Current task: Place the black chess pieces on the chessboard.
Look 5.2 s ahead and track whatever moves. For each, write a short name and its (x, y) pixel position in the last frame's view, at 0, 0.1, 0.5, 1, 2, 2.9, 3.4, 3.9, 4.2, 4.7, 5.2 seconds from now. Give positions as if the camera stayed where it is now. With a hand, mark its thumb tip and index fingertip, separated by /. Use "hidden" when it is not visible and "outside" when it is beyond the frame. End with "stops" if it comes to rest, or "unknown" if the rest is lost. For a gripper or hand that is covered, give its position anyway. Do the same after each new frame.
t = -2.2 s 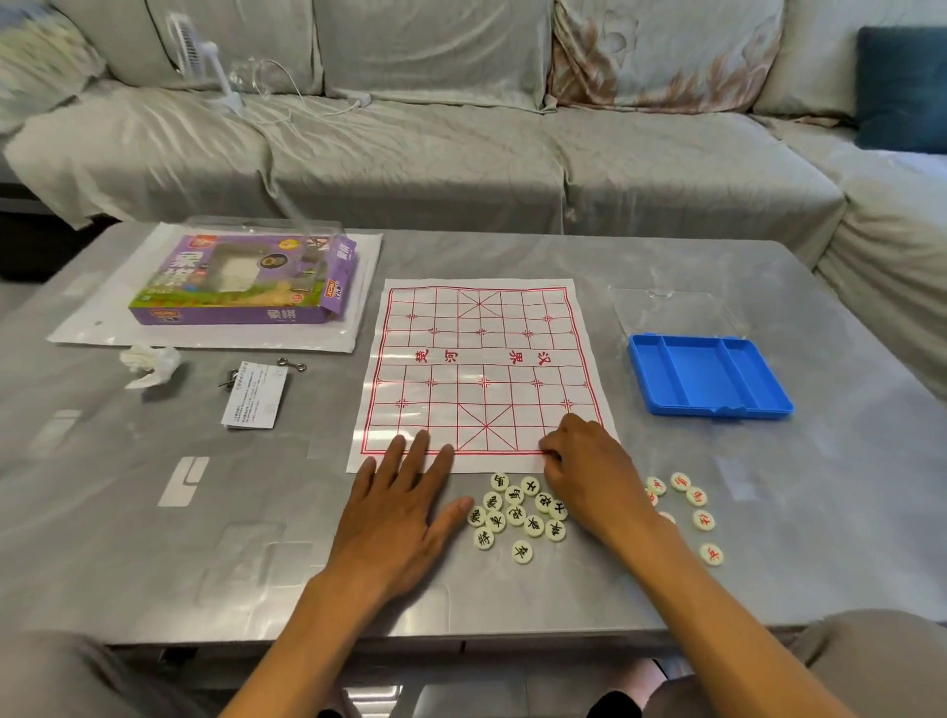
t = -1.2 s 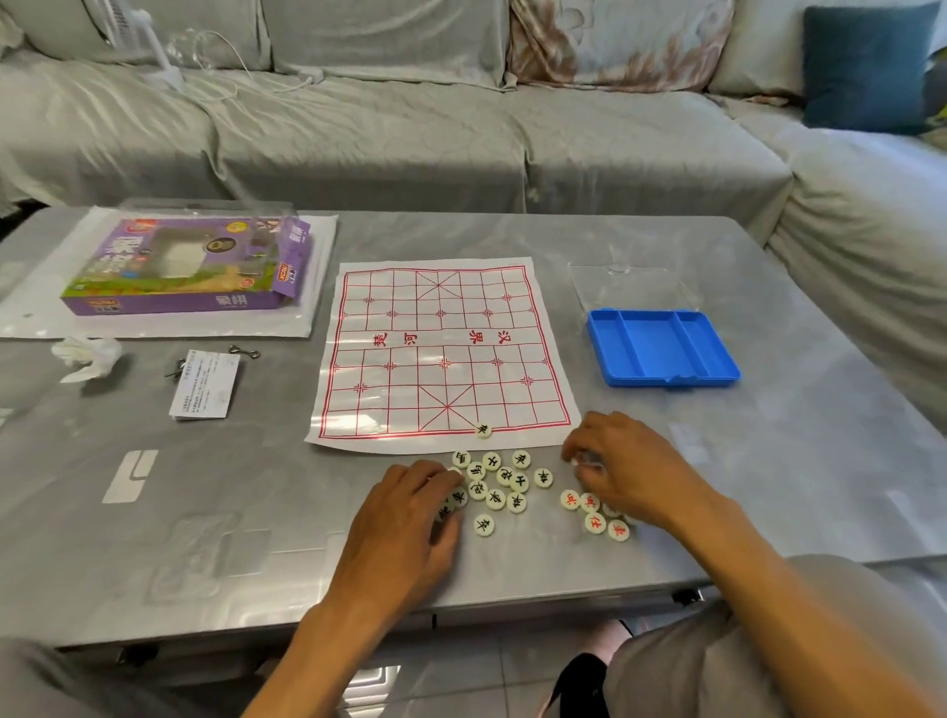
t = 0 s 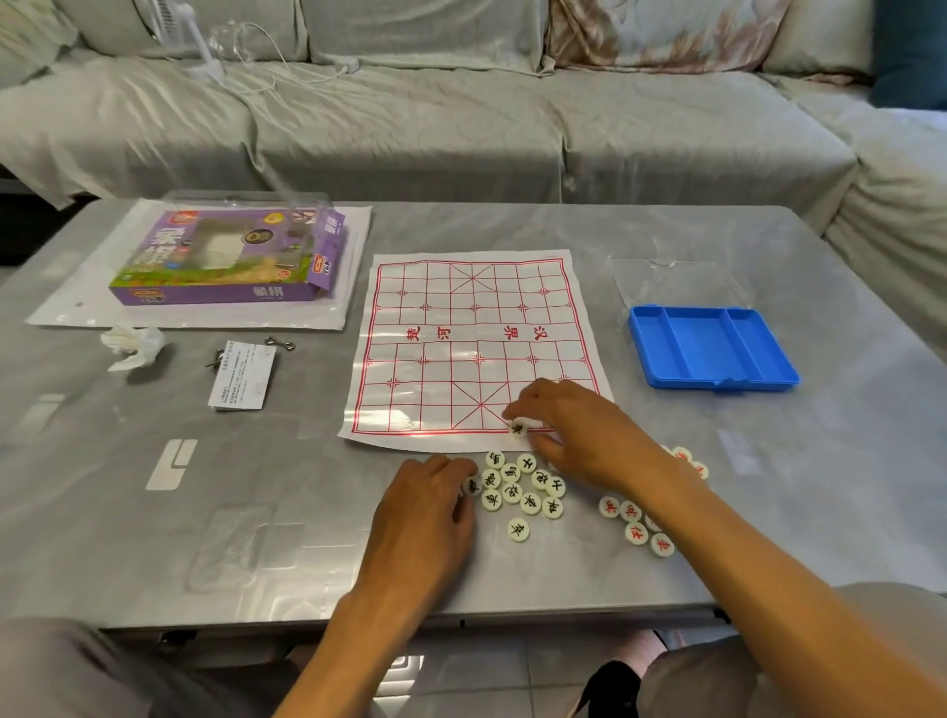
round black-marked chess piece: (518, 429) (519, 428) (538, 390) (543, 423) stops
round black-marked chess piece: (472, 484) (472, 484) (480, 481) (483, 482) (467, 401) stops
round black-marked chess piece: hidden hidden hidden hidden hidden (487, 506) (487, 506) (487, 506) (493, 518) (436, 438) (433, 438)
round black-marked chess piece: hidden hidden hidden hidden hidden hidden (548, 484) (566, 406) stops
round black-marked chess piece: hidden hidden hidden hidden hidden hidden hidden (549, 469) (549, 471) (556, 472) (568, 436)
left hand: (473, 491)/(477, 467) (475, 485)/(479, 460) (487, 486)/(492, 469) (495, 486)/(498, 476) (525, 525)/(520, 500) (488, 458)/(483, 444) (462, 449)/(471, 441) (486, 426)/(487, 415) (516, 531)/(523, 511) (452, 438)/(454, 431) (445, 458)/(446, 447)
right hand: (525, 427)/(500, 407) (513, 427)/(494, 418) (538, 392)/(528, 378) (543, 458)/(524, 422) (550, 486)/(533, 464) (508, 422)/(507, 415) (532, 485)/(519, 475) (550, 398)/(542, 391) (548, 477)/(522, 459) (542, 475)/(536, 462) (547, 440)/(545, 427)

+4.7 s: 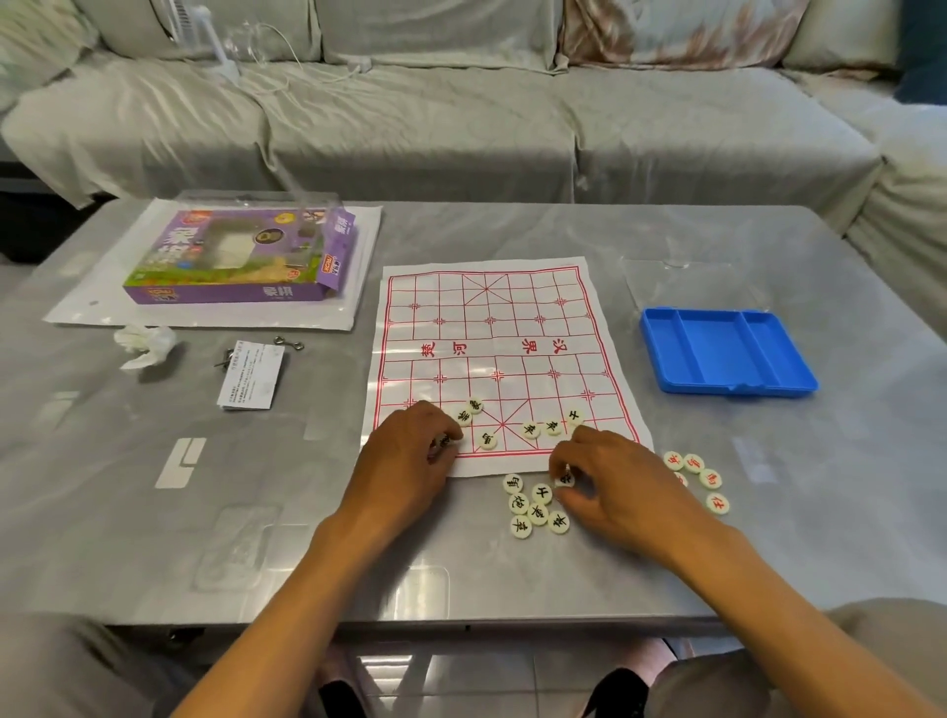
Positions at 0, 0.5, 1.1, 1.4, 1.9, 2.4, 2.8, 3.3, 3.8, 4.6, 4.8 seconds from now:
round black-marked chess piece: (442, 441) (425, 457) (403, 475) stops
round black-marked chess piece: (564, 478) (576, 441) hidden hidden hidden (552, 469) stops
round black-marked chess piece: hidden hidden hidden hidden hidden hidden hidden (510, 394) (490, 424) stops
round black-marked chess piece: hidden hidden hidden hidden hidden hidden hidden (502, 404) (474, 436) stops
left hand: (459, 441)/(460, 434) (451, 461)/(452, 450) (523, 500)/(536, 489) (520, 482)/(522, 478) (531, 462)/(530, 449) (530, 511)/(539, 475) (524, 509)/(526, 495) (523, 391)/(521, 376) (517, 505)/(512, 467) (479, 557)/(473, 510) (483, 557)/(475, 510)
right hand: (549, 481)/(543, 467) (555, 445)/(553, 432) (542, 496)/(525, 493) (542, 472)/(529, 456) (540, 447)/(535, 433) (525, 520)/(523, 495) (534, 504)/(542, 494) (548, 425)/(556, 411) (532, 467)/(529, 447) (542, 554)/(544, 530) (618, 543)/(622, 521)

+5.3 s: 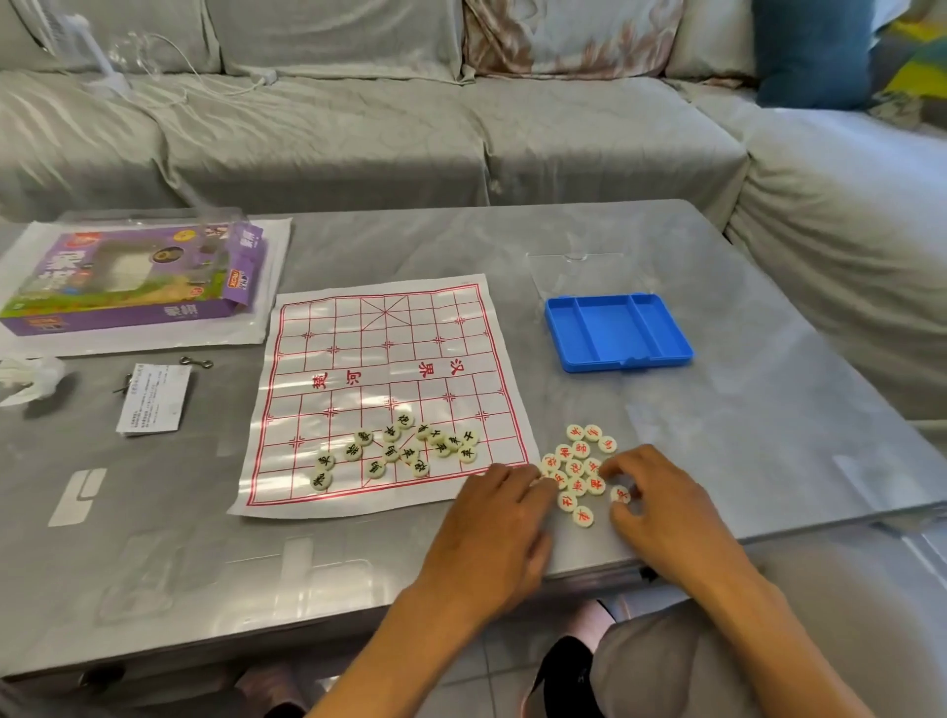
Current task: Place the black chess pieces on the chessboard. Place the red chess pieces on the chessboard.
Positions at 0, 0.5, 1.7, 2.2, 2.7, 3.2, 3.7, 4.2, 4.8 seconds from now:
round red-marked chess piece: hidden hidden (587, 514) (546, 496) (374, 344) stops
round red-marked chess piece: (583, 517) (583, 517) (598, 509) (559, 487) (382, 338) (392, 337) stops
round red-marked chess piece: hidden hidden (618, 488) (595, 470) (431, 342) stops
round red-marked chess piece: (620, 494) (625, 489) hidden (610, 481) (441, 346) stops
round red-marked chess piece: hidden hidden hidden hidden hidden (615, 467) (619, 469) (593, 473) (489, 355)
left hand: (546, 530)/(552, 490) (578, 515)/(578, 496) (610, 510)/(598, 494) (570, 495)/(556, 488) (396, 338)/(391, 332) (498, 402)/(496, 383) (579, 474)/(576, 457) (567, 459)/(564, 441) (411, 352)/(409, 344)
right hand: (609, 495)/(596, 469) (598, 485)/(597, 473) (591, 478)/(600, 459) (586, 467)/(593, 450) (422, 339)/(427, 327) (581, 391)/(580, 382) (601, 472)/(602, 464) (569, 471)/(574, 460) (465, 364)/(467, 354)

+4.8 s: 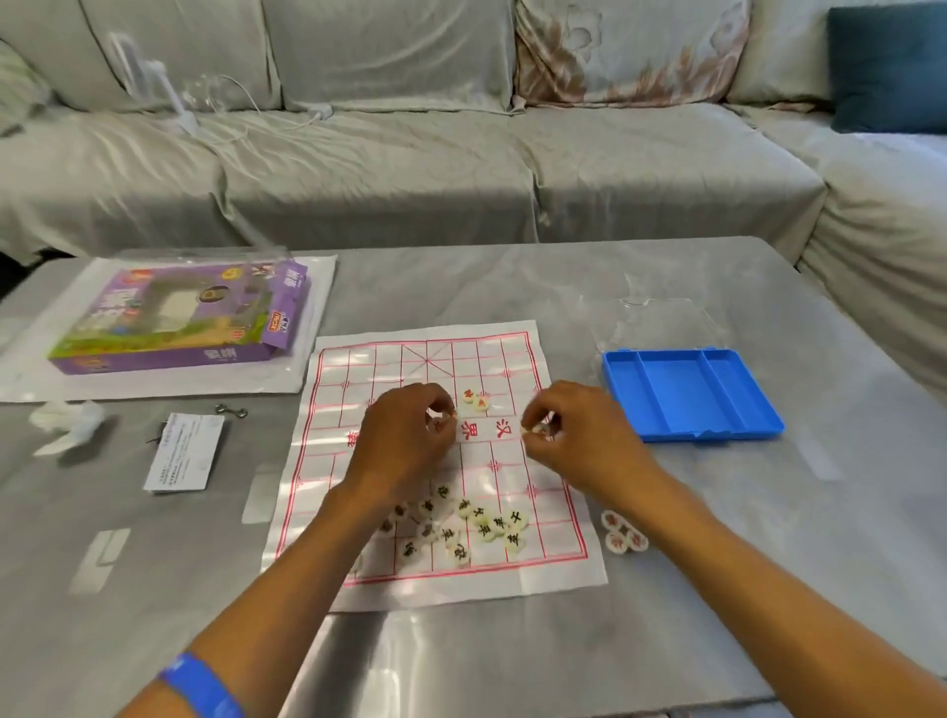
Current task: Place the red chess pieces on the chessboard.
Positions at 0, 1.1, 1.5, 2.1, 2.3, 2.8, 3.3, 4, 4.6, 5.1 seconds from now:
round red-marked chess piece: (545, 428) (522, 404) stops
round red-marked chess piece: hidden (670, 518) (673, 514) (682, 496) (670, 480) (488, 411) (495, 413) stops
round red-marked chess piece: hidden hidden hidden (662, 527) (662, 527) (662, 527) (662, 527) (663, 536) (648, 509) (559, 489)
round red-marked chess piece: hidden hidden hidden hidden (638, 491) (638, 491) (638, 491) (686, 508) (686, 506) (630, 504)
left hand: (456, 416)/(454, 406) (657, 540)/(647, 501) (650, 521)/(652, 498) (655, 521)/(658, 495) (627, 474)/(629, 448) (426, 415)/(437, 398) (619, 495)/(629, 470) (677, 537)/(677, 511) (649, 514)/(649, 491) (568, 497)/(565, 472)
right hand: (517, 435)/(519, 424) (660, 537)/(654, 505) (663, 514)/(657, 497) (671, 494)/(668, 477) (655, 482)/(653, 462) (484, 412)/(475, 402) (662, 528)/(658, 510) (669, 503)/(665, 494) (669, 506)/(654, 476) (618, 508)/(611, 484)

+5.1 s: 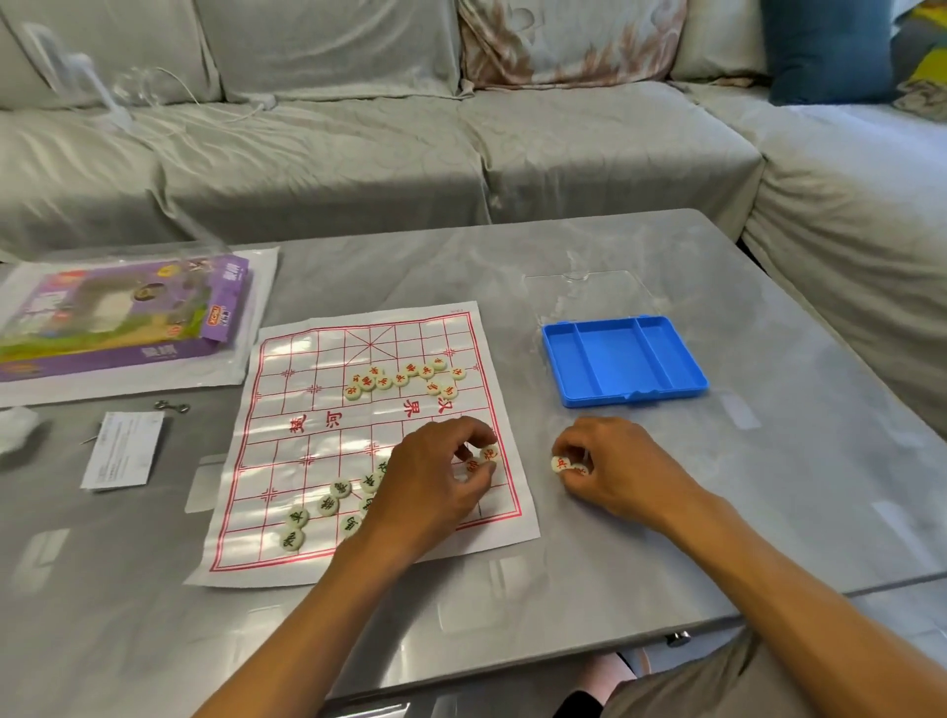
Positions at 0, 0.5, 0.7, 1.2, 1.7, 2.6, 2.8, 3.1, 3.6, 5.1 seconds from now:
round black-marked chess piece: (463, 511) (463, 511) (463, 511) (463, 511) (463, 511) (481, 520) (476, 523) (469, 498) hidden hidden
round red-marked chess piece: (490, 453) (360, 393) hidden hidden hidden hidden hidden hidden hidden hidden
round red-marked chess piece: (561, 463) (427, 410) (416, 387) hidden hidden hidden hidden hidden hidden hidden
left hand: (498, 460)/(495, 437) (367, 405)/(372, 391) (371, 394)/(376, 379) (250, 563)/(264, 524) (254, 608)/(285, 544) (289, 587)/(284, 501) (286, 591)/(282, 501) (287, 587)/(281, 503) (288, 583)/(279, 506) (283, 583)/(270, 503)
right hand: (551, 468)/(546, 447) (422, 415)/(412, 396) (408, 387)/(404, 368) (476, 551)/(479, 468) (512, 575)/(521, 488) (463, 537)/(480, 506) (459, 539)/(474, 514) (451, 508)/(464, 481) (415, 537)/(423, 519) (488, 468)/(468, 435)

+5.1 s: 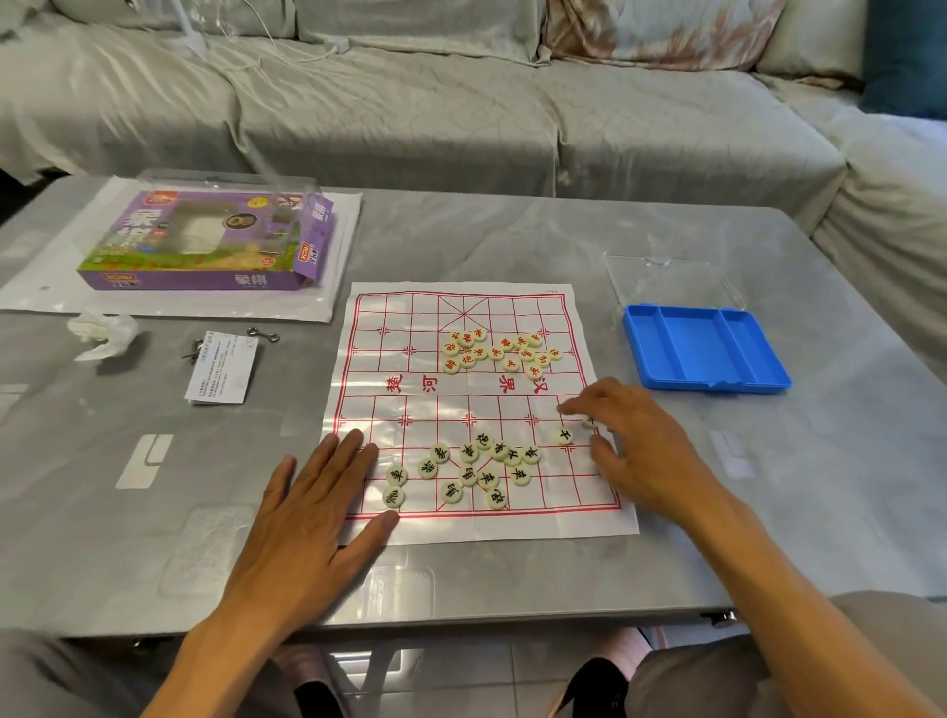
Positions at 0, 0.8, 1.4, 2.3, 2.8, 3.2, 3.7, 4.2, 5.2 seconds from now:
round black-marked chess piece: (564, 435) (496, 527) (508, 509) (511, 511) (511, 511) (511, 511) (511, 511) (511, 511) hidden
right hand: (576, 433)/(557, 399) (483, 532)/(490, 517) (495, 511)/(494, 483) (515, 445)/(501, 419) (505, 430)/(506, 419) (519, 427)/(515, 423) (521, 428)/(511, 408) (515, 427)/(521, 407) (433, 518)/(418, 481)

